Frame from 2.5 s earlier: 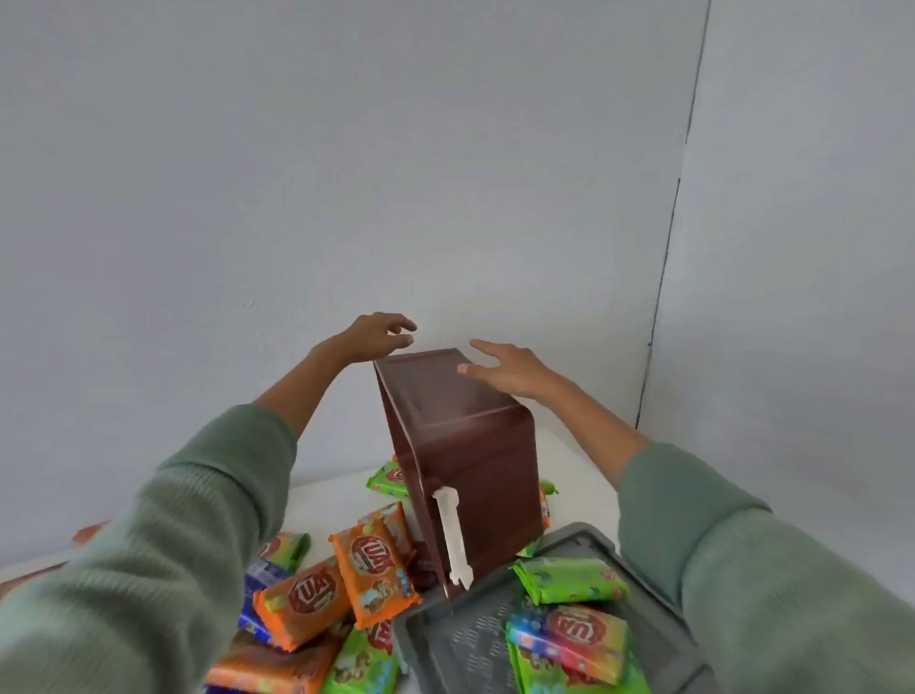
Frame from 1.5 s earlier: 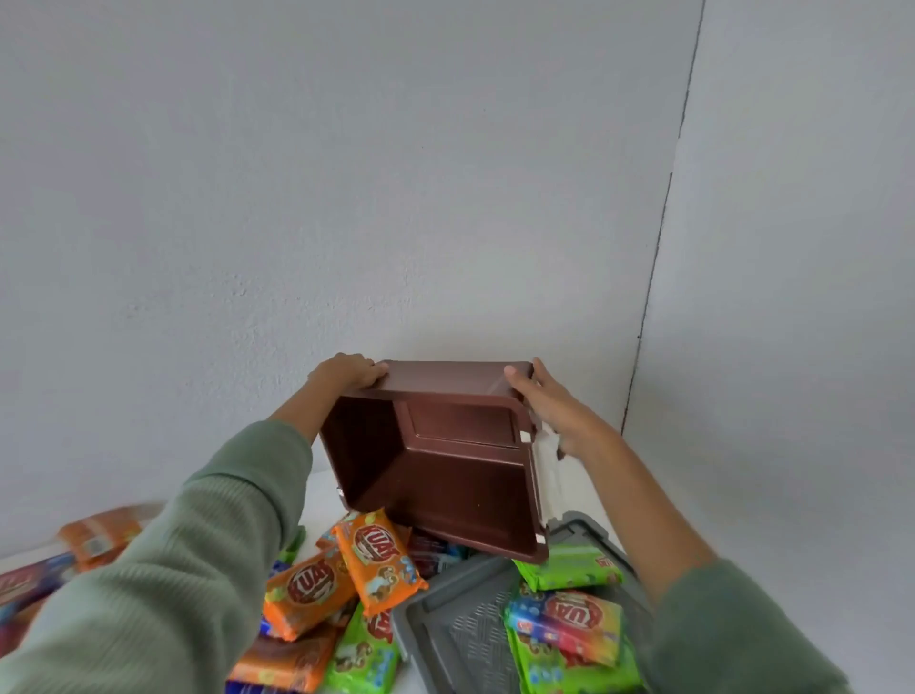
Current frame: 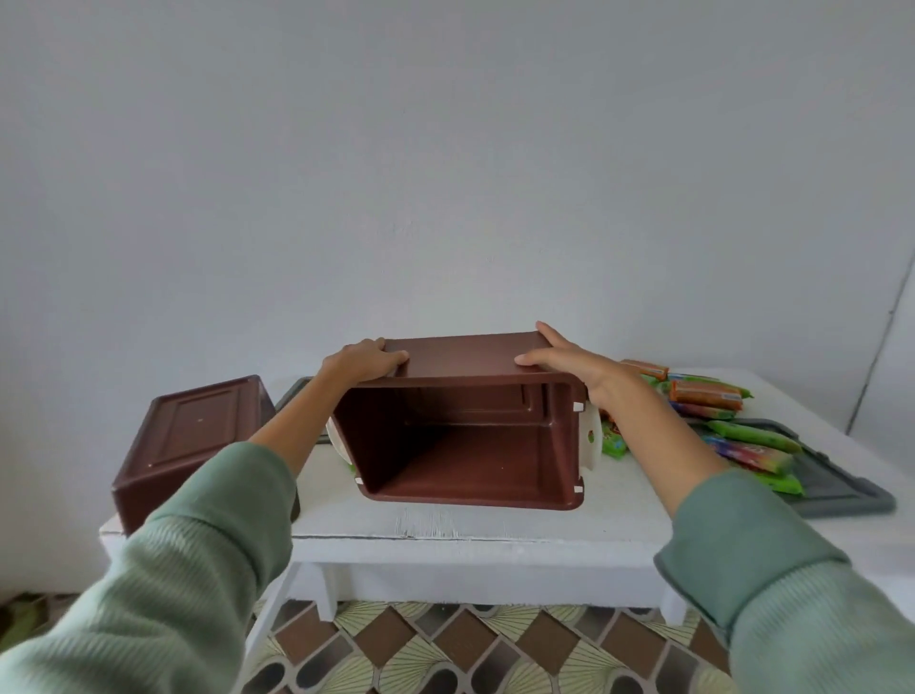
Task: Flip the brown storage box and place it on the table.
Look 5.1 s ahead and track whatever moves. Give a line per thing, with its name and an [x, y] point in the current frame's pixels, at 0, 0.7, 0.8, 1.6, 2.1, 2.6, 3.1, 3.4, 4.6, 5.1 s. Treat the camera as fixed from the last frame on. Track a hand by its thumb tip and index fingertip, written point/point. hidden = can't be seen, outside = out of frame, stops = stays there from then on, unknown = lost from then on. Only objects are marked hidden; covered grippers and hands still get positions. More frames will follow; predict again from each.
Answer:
brown storage box: [460, 422] [484, 447] [484, 447] [482, 448] [486, 432] [493, 492] [490, 474] [482, 461] [471, 434] [469, 436]
left hand: [405, 352]/[380, 344] [427, 381]/[400, 372] [429, 383]/[404, 376] [410, 424]/[390, 382] [409, 405]/[389, 368] [400, 439]/[394, 406] [407, 442]/[398, 390] [402, 431]/[395, 380] [406, 394]/[391, 366] [403, 412]/[389, 374]
right hand: [513, 358]/[530, 323] [536, 389]/[540, 361] [541, 382]/[539, 362] [557, 441]/[598, 393] [575, 385]/[579, 348] [585, 449]/[575, 407] [566, 436]/[570, 387] [562, 422]/[559, 379] [539, 405]/[541, 365] [543, 415]/[542, 369]

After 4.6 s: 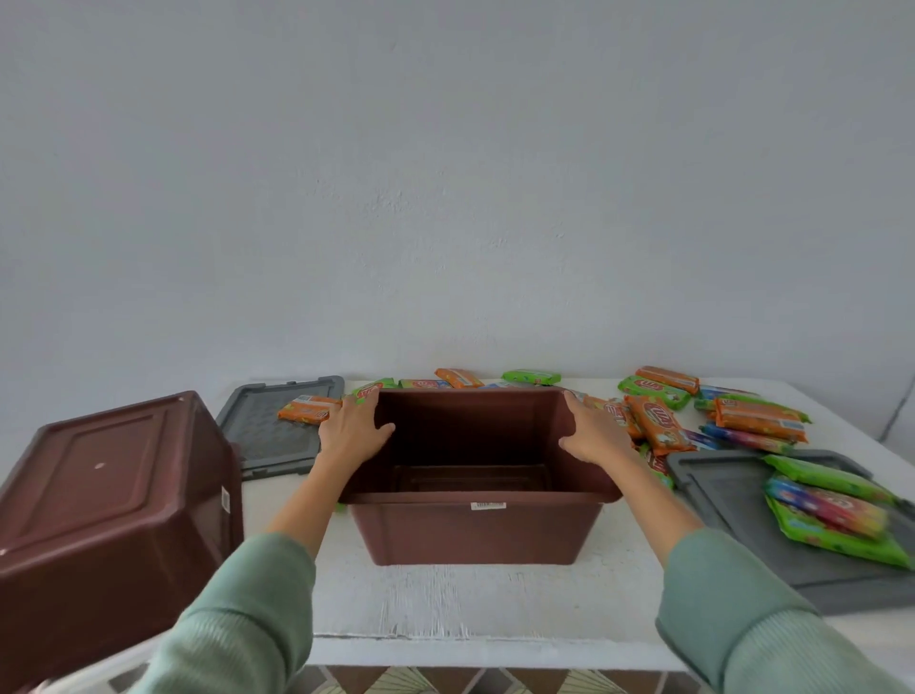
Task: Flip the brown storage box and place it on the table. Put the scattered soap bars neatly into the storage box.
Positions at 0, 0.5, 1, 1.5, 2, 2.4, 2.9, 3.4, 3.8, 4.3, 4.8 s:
orange soap bar: [658, 424] [658, 424] [658, 424] [658, 424] [649, 415] [646, 417] [666, 367] [518, 341] [440, 450] [445, 481] [447, 481]
green soap bar: [829, 478] [829, 478] [829, 478] [829, 478] [812, 474] [807, 476] [792, 427] [562, 352] [507, 442] [502, 484] [498, 482]
left hand: [394, 420]/[375, 382] [389, 446]/[371, 393] [389, 447]/[369, 395] [690, 378]/[674, 350] [704, 430]/[662, 396] [678, 426]/[653, 391] [695, 385]/[668, 353] [534, 366]/[530, 319] [437, 472]/[477, 435] [445, 481]/[479, 452] [449, 484]/[473, 455]
right hand: [566, 438]/[568, 384] [573, 451]/[569, 390] [569, 441]/[571, 392] [736, 419]/[737, 386] [791, 479]/[794, 444] [803, 483]/[782, 456] [782, 442]/[765, 406] [550, 364]/[544, 325] [498, 459]/[483, 407] [498, 480]/[495, 450] [501, 475]/[494, 455]

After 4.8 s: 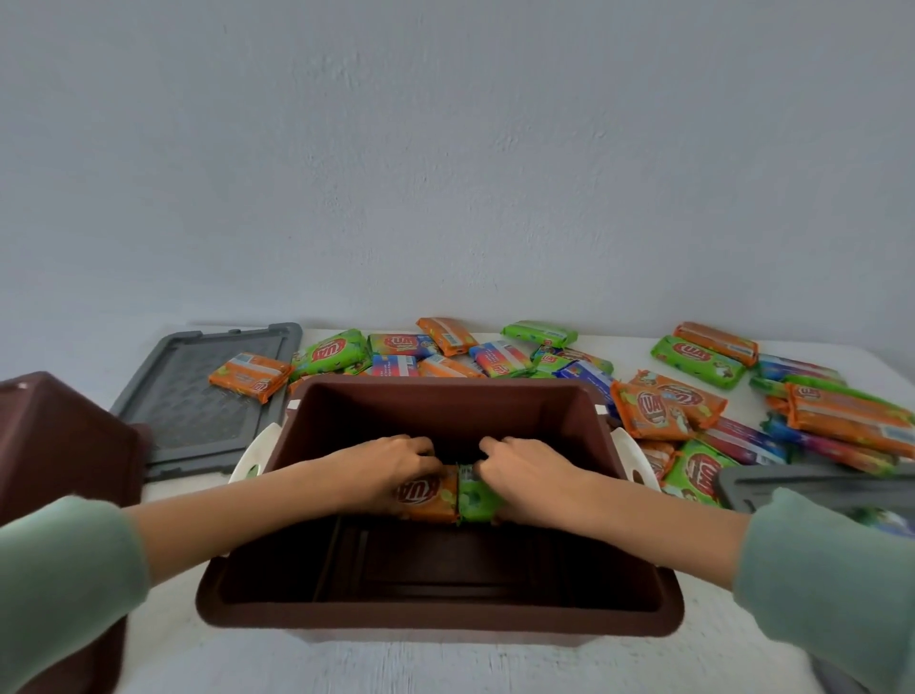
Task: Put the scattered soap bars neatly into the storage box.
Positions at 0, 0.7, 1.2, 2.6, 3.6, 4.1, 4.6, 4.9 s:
green soap bar: [486, 494] [504, 507] stops
green soap bar: [698, 361] [698, 361] [698, 361] [586, 256] [389, 490] [397, 488] [402, 482] [388, 489]
orange soap bar: [851, 416] [851, 416] [833, 416] [683, 299] [494, 485] [494, 490] [497, 484] [502, 474]
left hand: [418, 503]/[454, 457] [598, 337]/[610, 332] [735, 347]/[746, 324] [620, 274]/[638, 233] [417, 519]/[452, 453] [425, 512]/[453, 446] [436, 512]/[453, 450] [515, 351]/[517, 350]
right hand: [489, 497]/[482, 462] [619, 337]/[606, 301] [787, 397]/[785, 356] [655, 301]/[643, 259] [484, 494]/[452, 446] [493, 507]/[447, 455] [488, 489]/[457, 452] [536, 396]/[515, 353]

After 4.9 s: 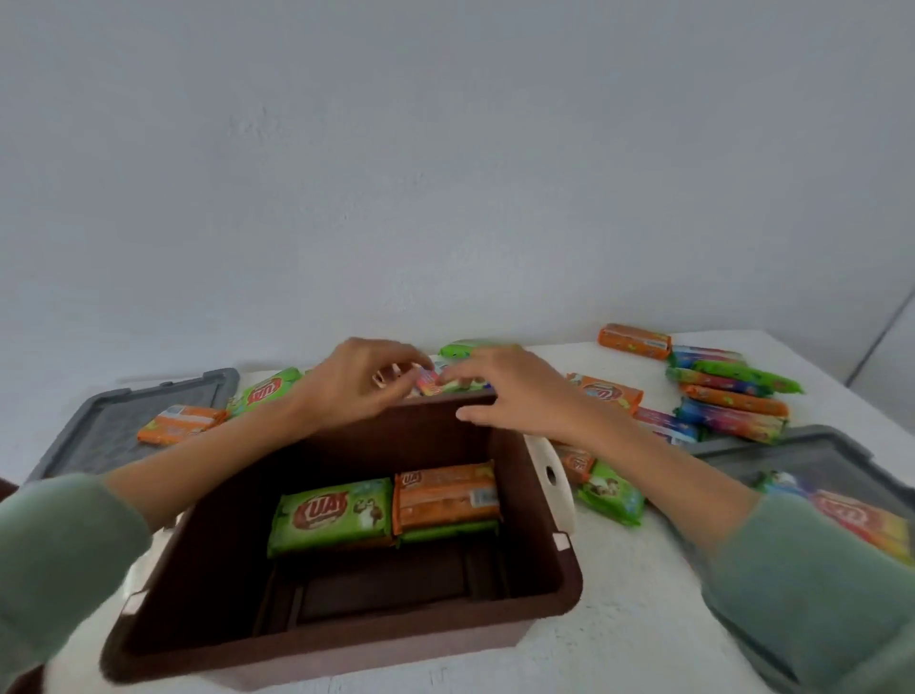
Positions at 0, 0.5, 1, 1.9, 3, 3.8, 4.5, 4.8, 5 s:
orange soap bar: [635, 341] [635, 341] [644, 348] [640, 349] [446, 296] [338, 503] [333, 509] stops
rainbow soap bar: [708, 356] [708, 356] [697, 359] [704, 349] [543, 294] [443, 491] stops
left hand: [423, 370]/[432, 368] [624, 300]/[627, 281] [660, 357]/[662, 332] [654, 357]/[657, 331] [472, 311]/[483, 271] [359, 534]/[383, 462] [382, 500]/[392, 463] [465, 372]/[464, 366] [548, 323]/[548, 319]
right hand: [451, 409]/[430, 371] [694, 316]/[679, 290] [695, 355]/[679, 345] [694, 350]/[684, 329] [526, 283]/[504, 258] [406, 517]/[379, 461] [421, 507]/[399, 455] [485, 395]/[464, 368] [609, 343]/[591, 319]

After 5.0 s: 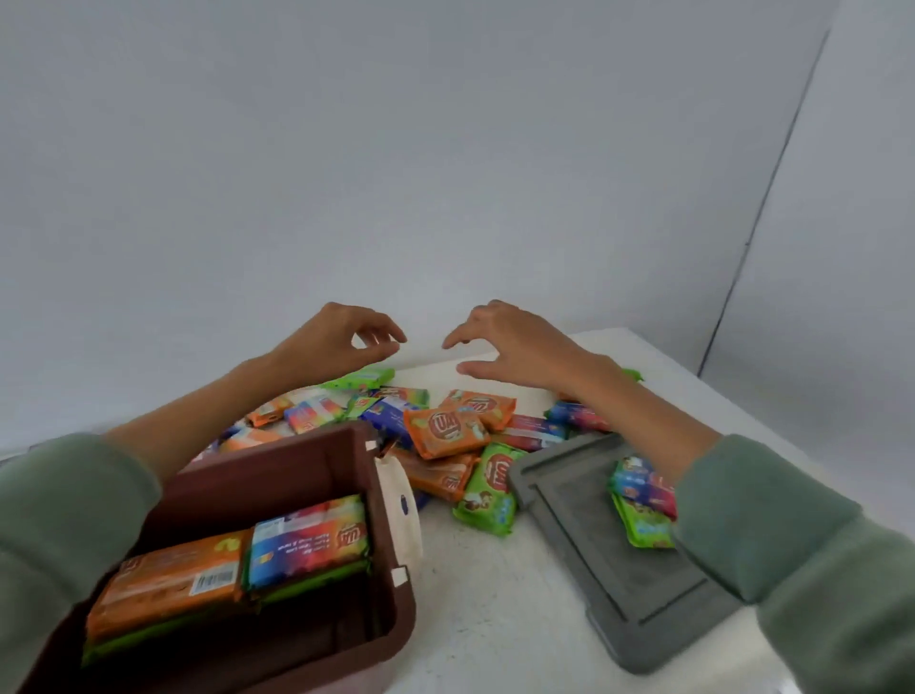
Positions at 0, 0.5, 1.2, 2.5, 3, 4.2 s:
orange soap bar: [480, 409] [480, 409] [479, 400] [155, 464] [199, 554] [177, 564]
green soap bar: [601, 370] [601, 370] [592, 369] [282, 435] [294, 533] [293, 529]
left hand: [399, 348]/[402, 343] [520, 418]/[522, 381] [517, 416]/[512, 386] [198, 484]/[225, 409] [228, 581]/[254, 496] [211, 556]/[237, 503]
right hand: [455, 362]/[440, 340] [598, 357]/[590, 337] [581, 371]/[567, 360] [250, 470]/[200, 399] [274, 563]/[234, 507] [267, 548]/[247, 481]

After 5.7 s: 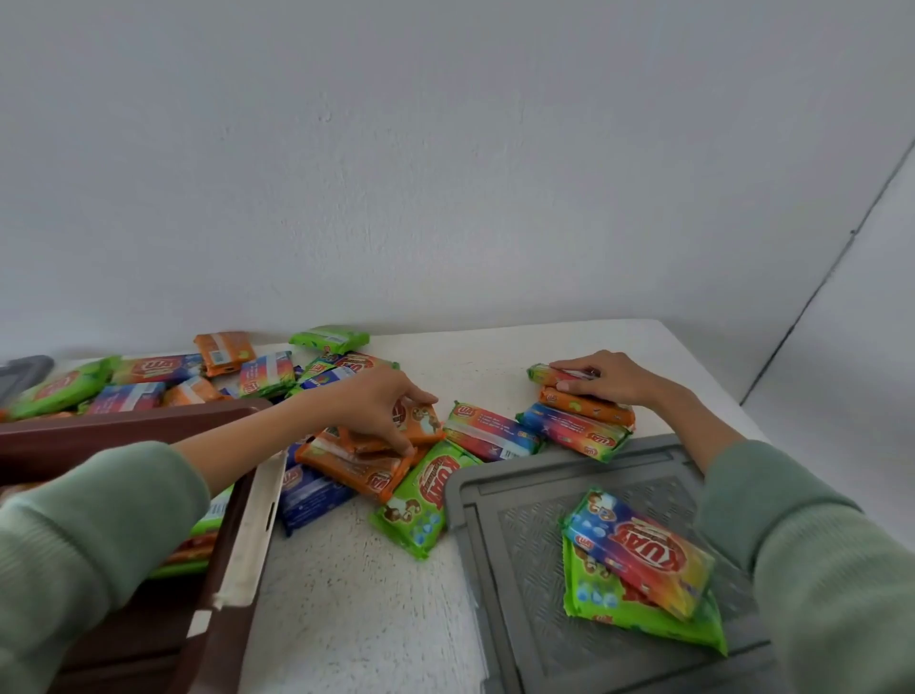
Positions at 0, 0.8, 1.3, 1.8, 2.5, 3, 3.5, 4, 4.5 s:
orange soap bar: [392, 426] [60, 402] outside [11, 516] outside hidden hidden hidden outside
rainbow soap bar: [569, 378] [273, 341] [161, 464] [214, 480] stops
blue soap bar: [349, 404] [349, 404] [349, 404] [349, 404] [349, 404] [349, 404] [367, 417] [351, 401] outside
rainbow soap bar: [639, 552] [639, 552] [639, 552] [639, 552] [639, 552] [639, 552] [625, 542] [597, 513] [131, 498]
left hand: [422, 453]/[442, 396] [120, 428]/[167, 344] outside/[74, 452] [43, 532]/[114, 468] [85, 505]/[132, 456] [399, 428]/[416, 391] [332, 440]/[407, 398] [366, 440]/[394, 363] outside/[115, 390]
right hand: [557, 382]/[551, 363] [227, 370]/[210, 306] [72, 525]/[42, 458] [146, 519]/[124, 454] [121, 521]/[119, 446] [474, 462]/[467, 403] [616, 562]/[608, 494] [583, 542]/[572, 461] [114, 569]/[96, 421]

